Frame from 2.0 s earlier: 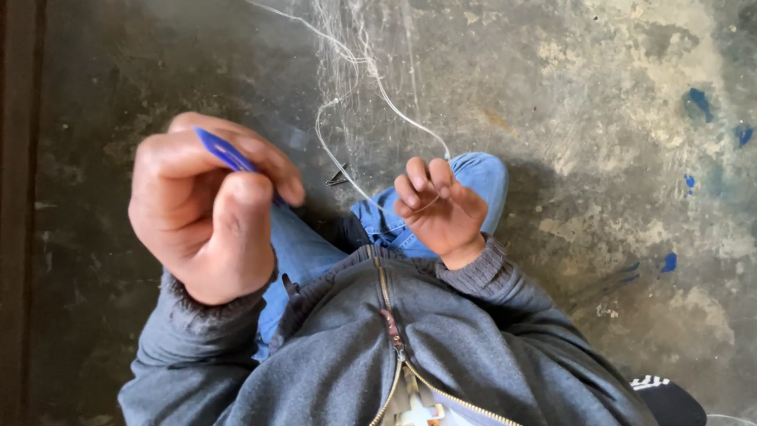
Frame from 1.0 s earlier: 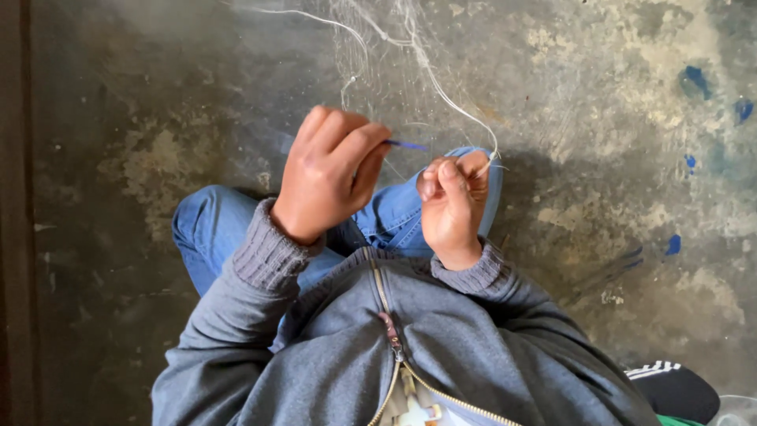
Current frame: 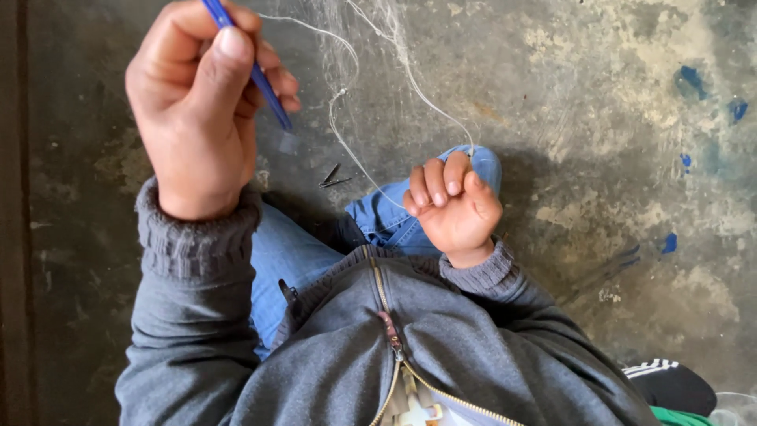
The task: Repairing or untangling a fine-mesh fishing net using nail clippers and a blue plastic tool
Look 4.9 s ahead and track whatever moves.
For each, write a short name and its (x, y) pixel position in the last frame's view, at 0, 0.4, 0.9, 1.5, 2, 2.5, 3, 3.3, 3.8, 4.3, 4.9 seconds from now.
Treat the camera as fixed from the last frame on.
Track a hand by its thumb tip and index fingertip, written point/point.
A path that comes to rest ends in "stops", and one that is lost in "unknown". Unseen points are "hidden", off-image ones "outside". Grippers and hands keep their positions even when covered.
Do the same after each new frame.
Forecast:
blue plastic netting needle: (248, 59) (293, 50) (303, 55) (387, 188) (398, 173) (404, 182) (346, 324) (441, 335) (407, 166) (434, 239) (373, 173)
fine-mesh fishing net with white cord: (381, 77) (377, 81) (376, 84) (373, 79) (368, 79) (362, 79) (380, 74) (384, 69) (381, 73) (366, 76) (381, 67)
left hand: (243, 36)/(248, 29) (275, 5)/(291, 20) (278, 14)/(293, 31) (381, 198)/(388, 185) (391, 173)/(388, 169) (424, 207)/(428, 201) (371, 313)/(387, 309) (412, 328)/(442, 320) (399, 168)/(399, 162) (430, 239)/(442, 238) (369, 170)/(373, 168)
right hand: (468, 179)/(455, 193) (447, 205)/(441, 205) (422, 210)/(439, 208) (488, 166)/(445, 183) (489, 185)/(443, 195) (448, 174)/(432, 192) (431, 180)/(442, 177) (431, 163)/(436, 169) (495, 207)/(447, 187) (460, 165)/(437, 184) (460, 160)/(448, 173)

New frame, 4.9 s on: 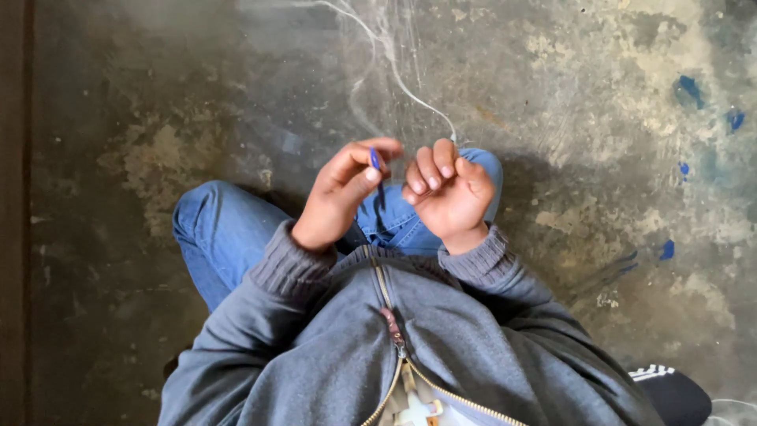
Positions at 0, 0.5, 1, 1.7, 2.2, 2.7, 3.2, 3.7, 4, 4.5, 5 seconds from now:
blue plastic netting needle: (377, 175) (349, 182) (346, 133) (415, 176) (456, 285) (387, 180) (397, 164) (408, 200) (416, 289) (430, 297) (369, 322)
fine-mesh fishing net with white cord: (388, 71) (385, 79) (380, 70) (380, 67) (382, 70) (385, 68) (395, 66) (389, 58) (376, 57) (389, 65) (380, 67)
left hand: (374, 173)/(378, 171) (343, 173)/(350, 170) (346, 135)/(352, 130) (416, 190)/(418, 176) (435, 272)/(452, 268) (387, 190)/(391, 173) (394, 166)/(392, 161) (404, 200)/(417, 183) (424, 296)/(430, 300) (434, 308)/(440, 307) (368, 352)/(372, 364)
right hand: (464, 165)/(452, 177) (478, 158)/(467, 174) (474, 182)/(463, 200) (461, 185)/(457, 186) (432, 187)/(454, 180) (433, 181)/(453, 178) (431, 183)/(456, 191) (437, 167)/(459, 182) (446, 165)/(459, 177) (432, 183)/(461, 190) (419, 182)/(450, 189)

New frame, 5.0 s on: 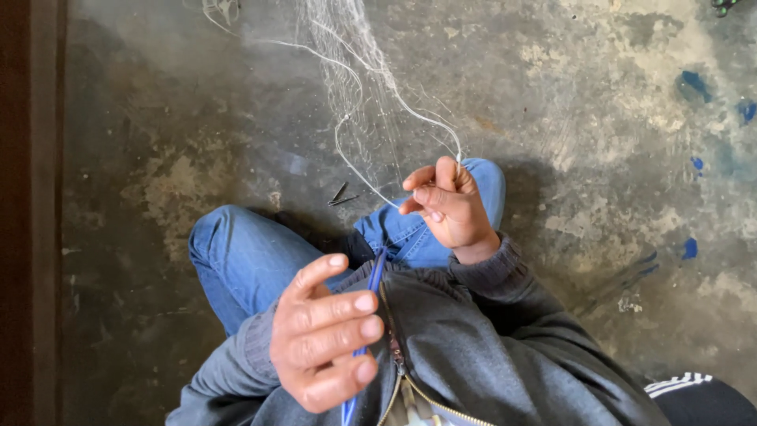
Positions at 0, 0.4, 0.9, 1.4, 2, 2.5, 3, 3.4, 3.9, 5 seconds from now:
blue plastic netting needle: (364, 331) (463, 322) (449, 324) (435, 327) (477, 309) (359, 203) (390, 176) (412, 204) (292, 201) (404, 313)
fine-mesh fishing net with white cord: (371, 89) (373, 89) (382, 84) (378, 76) (397, 82) (404, 81) (385, 83) (370, 85) (391, 83) (389, 86)
left hand: (365, 360)/(368, 372) (452, 315)/(475, 310) (375, 197)/(395, 181) (425, 321)/(438, 303) (466, 306)/(472, 293) (349, 224)/(354, 210) (371, 176)/(380, 169) (394, 195)/(401, 180) (289, 214)/(286, 198) (413, 310)/(430, 324)
right hand: (416, 194)/(448, 199) (418, 207)/(451, 207) (425, 173)/(450, 190) (422, 186)/(450, 195) (409, 205)/(439, 205) (442, 165)/(461, 190) (435, 173)/(457, 194) (416, 179)/(441, 198) (431, 183)/(466, 197) (432, 195)/(463, 198)

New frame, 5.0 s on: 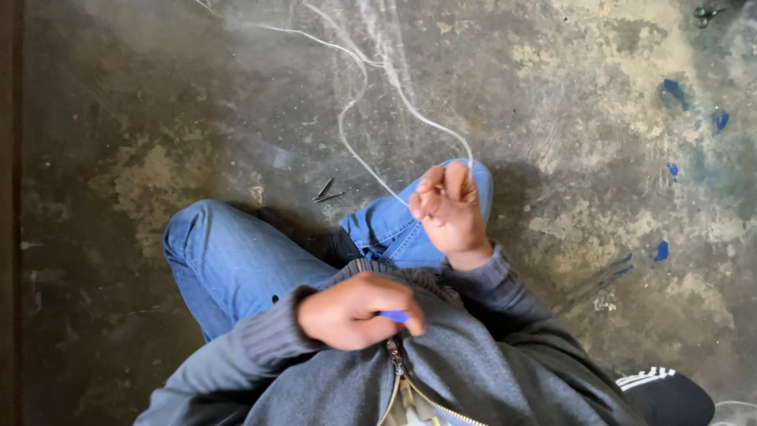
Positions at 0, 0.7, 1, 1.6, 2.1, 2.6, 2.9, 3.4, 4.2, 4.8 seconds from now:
blue plastic netting needle: (394, 316) (393, 185) (403, 190) (414, 310) (361, 274) (325, 264) (423, 410) (440, 387) stops
metal nail clippers: (326, 193) (326, 193) (326, 193) (326, 193) (326, 193) (326, 193) (326, 193) hidden hidden (341, 224)
fine-mesh fishing net with white cord: (384, 83) (378, 85) (368, 86) (385, 83) (390, 88) (393, 81) (395, 76) (394, 76) (396, 75) (374, 95)
left hand: (407, 318)/(423, 331) (383, 195)/(389, 185) (387, 190)/(395, 187) (400, 300)/(415, 286) (382, 274)/(399, 262) (326, 268)/(344, 228) (442, 425)/(487, 411) (323, 181)/(331, 179) (338, 199)/(336, 194) (355, 237)/(328, 221)
right hand: (426, 198)/(456, 201) (500, 204)/(452, 200) (496, 199)/(442, 205) (463, 179)/(449, 188) (427, 182)/(452, 179) (433, 176)/(456, 178) (428, 168)/(451, 170) (427, 160)/(448, 164) (425, 172)/(450, 180) (405, 208)/(431, 215)

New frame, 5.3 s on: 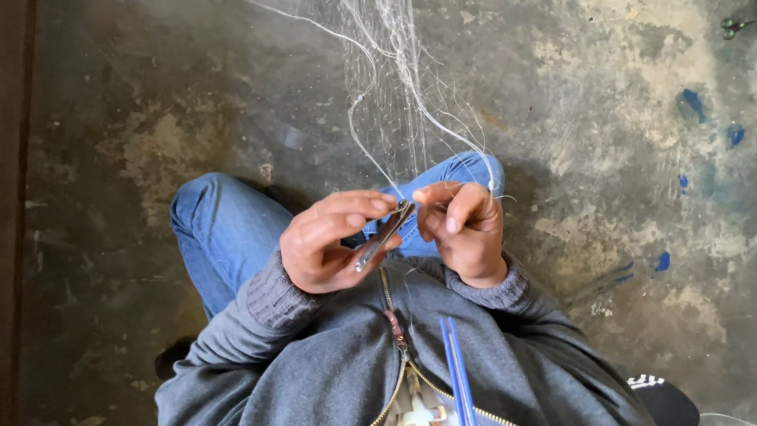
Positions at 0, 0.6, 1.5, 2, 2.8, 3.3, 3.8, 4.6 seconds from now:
metal nail clippers: (383, 235) (382, 232) (379, 232) (384, 228) (377, 225) (365, 222) (396, 219) (397, 223)
left hand: (396, 242)/(366, 221) (395, 238)/(362, 220) (394, 242)/(357, 215) (395, 237)/(369, 209) (388, 233)/(367, 210) (384, 232)/(357, 216) (406, 227)/(389, 208) (405, 231)/(389, 202)
right hand: (425, 219)/(454, 230) (423, 222)/(448, 234) (426, 227)/(453, 236) (427, 224)/(452, 240) (424, 227)/(449, 243) (436, 219)/(463, 228) (441, 220)/(467, 217) (436, 219)/(461, 220)

